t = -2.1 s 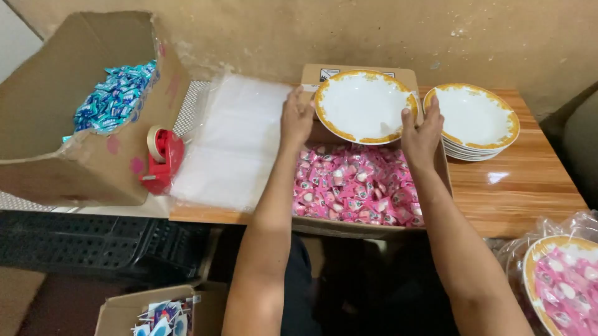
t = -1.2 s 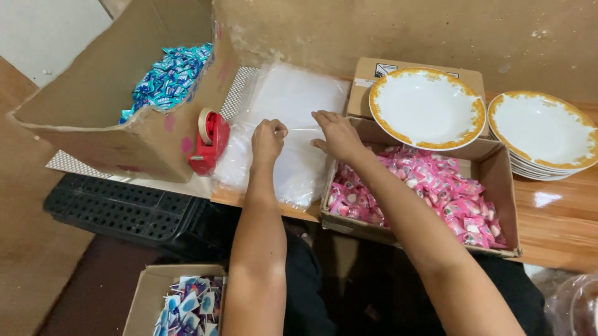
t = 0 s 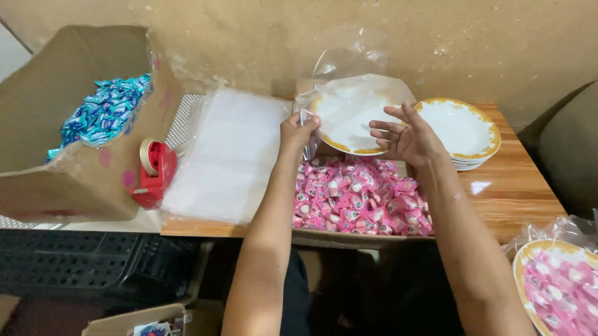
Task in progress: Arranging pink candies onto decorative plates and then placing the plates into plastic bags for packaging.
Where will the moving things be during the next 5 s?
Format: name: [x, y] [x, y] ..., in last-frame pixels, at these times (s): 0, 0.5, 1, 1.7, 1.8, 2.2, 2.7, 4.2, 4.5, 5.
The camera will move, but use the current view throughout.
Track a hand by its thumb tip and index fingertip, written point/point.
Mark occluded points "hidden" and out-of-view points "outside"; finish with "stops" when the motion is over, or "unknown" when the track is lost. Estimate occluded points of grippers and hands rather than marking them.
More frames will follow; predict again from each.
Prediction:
white plate with gold rim: [360, 117] [360, 117] [360, 117] [360, 117] [360, 117] [360, 117] [360, 117] [360, 117] [361, 120] [403, 182]
clear plastic bag: [353, 98] [360, 120] [364, 121] [363, 109] [363, 110] [363, 101] [360, 99] [357, 105] stops
left hand: [320, 120]/[315, 117] [323, 118]/[313, 116] [319, 111]/[292, 102] [325, 128]/[324, 116] [322, 122]/[323, 115] [329, 132]/[323, 111] [318, 130]/[319, 118] [298, 119]/[298, 116] [301, 122]/[305, 117] [305, 123]/[304, 107]
right hand: [407, 101]/[385, 111] [399, 132]/[401, 128] [405, 131]/[430, 114] [400, 123]/[431, 106] [394, 133]/[432, 105] [406, 137]/[412, 112] [403, 132]/[403, 128] [415, 128]/[410, 131] [391, 134]/[397, 137] [436, 153]/[428, 137]

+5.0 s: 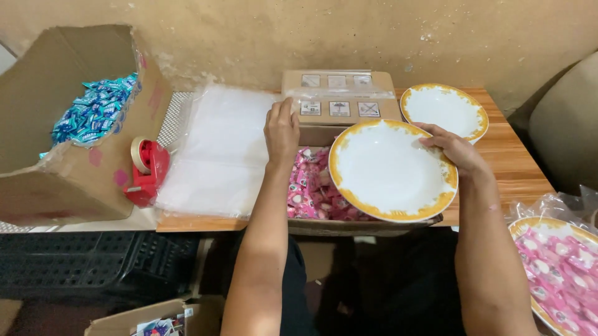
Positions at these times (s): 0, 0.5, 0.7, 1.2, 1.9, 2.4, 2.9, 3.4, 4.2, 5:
white plate with gold rim: [392, 170] [362, 161] [357, 157] [358, 129] [358, 115] [351, 104] stops
clear plastic bag: [340, 93] [339, 95] [338, 94] [338, 84] [349, 77] [346, 66] stops
pink wrapped candy: hidden hidden hidden hidden hidden hidden hidden [307, 153] [342, 121] [342, 121]
pink wrapped candy: hidden hidden hidden hidden hidden hidden hidden [385, 154] [356, 118] [356, 118]
left hand: [294, 116]/[291, 100] [306, 125]/[304, 110] [303, 130]/[301, 115] [308, 125]/[303, 113] [305, 119]/[305, 106] [317, 115]/[302, 98] [309, 174]/[317, 161] [307, 160]/[312, 160] [303, 136]/[312, 136] [301, 137]/[312, 133]
right hand: [424, 139]/[416, 124] [397, 134]/[397, 106] [389, 132]/[391, 105] [401, 126]/[404, 110] [400, 120]/[414, 109] [388, 119]/[405, 109] [381, 172]/[387, 168] [389, 164]/[381, 159] [400, 147]/[390, 143] [393, 150]/[390, 142]

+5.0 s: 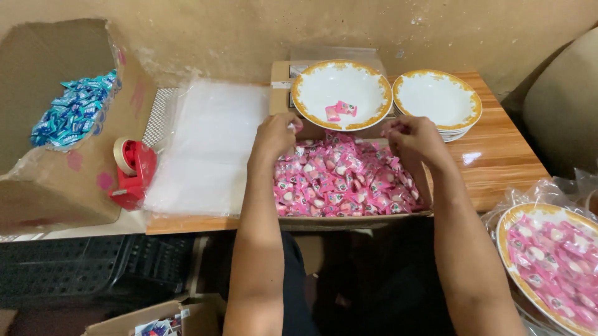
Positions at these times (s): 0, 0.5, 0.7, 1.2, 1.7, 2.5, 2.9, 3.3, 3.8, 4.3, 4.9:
pink wrapped candy: [392, 129] [334, 113] [333, 116] [331, 106] hidden hidden hidden hidden hidden hidden hidden
left hand: [291, 133]/[302, 127] [317, 109]/[322, 106] [323, 114]/[323, 114] [319, 109]/[316, 87] [319, 110]/[316, 91] [318, 204]/[326, 158] [312, 156]/[320, 145] [302, 159]/[308, 155] [313, 115]/[322, 105] [298, 143]/[302, 138] [302, 160]/[315, 145]
right hand: [386, 142]/[382, 134] [339, 110]/[335, 104] [339, 119]/[338, 116] [338, 118]/[329, 113] [359, 99]/[345, 95] [374, 199]/[359, 155] [375, 157]/[372, 142] [379, 160]/[371, 148] [383, 101]/[382, 92] [390, 135]/[378, 132] [384, 150]/[381, 144]

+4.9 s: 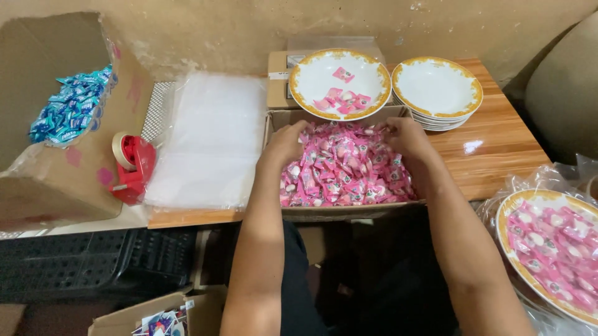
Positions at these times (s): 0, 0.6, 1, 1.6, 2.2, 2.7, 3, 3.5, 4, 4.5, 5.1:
pink wrapped candy: [305, 136] [310, 121] [314, 121] hidden hidden hidden hidden hidden hidden hidden hidden
pink wrapped candy: hidden [394, 127] [371, 106] hidden hidden hidden hidden hidden hidden hidden hidden
pink wrapped candy: hidden hidden hidden hidden hidden hidden hidden [375, 139] [394, 120] hidden hidden
left hand: [299, 149]/[312, 135] [306, 121]/[316, 117] [307, 116]/[317, 116] [308, 85]/[316, 83] [304, 82]/[308, 81] [305, 83]/[306, 80] [291, 100]/[289, 93] [312, 155]/[316, 151] [276, 123]/[286, 113] [289, 106]/[296, 106] [301, 146]/[309, 142]
right hand: [382, 138]/[379, 132] [382, 112]/[382, 100] [363, 87]/[363, 77] [333, 111]/[331, 108] [333, 107]/[326, 102] [329, 95]/[322, 81] [383, 88]/[374, 91] [369, 152]/[370, 140] [391, 120]/[390, 112] [397, 109]/[387, 105] [384, 139]/[376, 128]

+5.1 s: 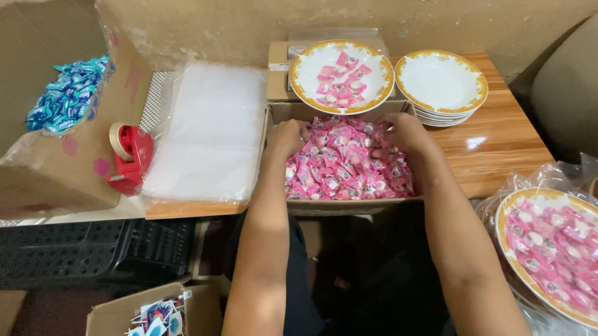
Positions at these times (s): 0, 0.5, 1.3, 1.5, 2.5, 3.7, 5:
pink wrapped candy: [305, 134] [297, 99] hidden hidden hidden hidden hidden
pink wrapped candy: [385, 131] [393, 107] hidden hidden hidden hidden hidden
left hand: [300, 142]/[308, 137] [297, 106]/[305, 96] [309, 145]/[311, 140] [303, 135]/[306, 135] [295, 100]/[303, 92] [303, 138]/[306, 140] [302, 93]/[305, 83]
right hand: [384, 136]/[377, 125] [397, 111]/[389, 97] [374, 145]/[366, 138] [379, 138]/[374, 136] [399, 90]/[393, 83] [391, 115]/[390, 109] [324, 98]/[330, 94]

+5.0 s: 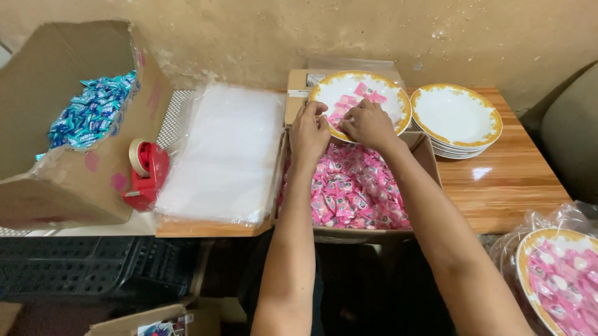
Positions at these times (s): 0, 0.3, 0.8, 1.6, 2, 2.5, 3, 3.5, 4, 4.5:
left hand: [323, 119]/[326, 110] [323, 121]/[325, 112] [319, 124]/[323, 118] [334, 171]/[339, 166] [324, 167]/[324, 167] [335, 120]/[328, 127] [334, 168]/[339, 155] [314, 147]/[321, 141] [312, 126]/[319, 118] [324, 183]/[327, 167]
right hand: [342, 124]/[347, 120] [339, 122]/[337, 115] [340, 111]/[342, 96] [373, 188]/[369, 172] [394, 169]/[392, 162] [409, 109]/[414, 88] [384, 170]/[379, 157] [410, 158]/[402, 152] [415, 140]/[404, 126] [386, 180]/[380, 162]

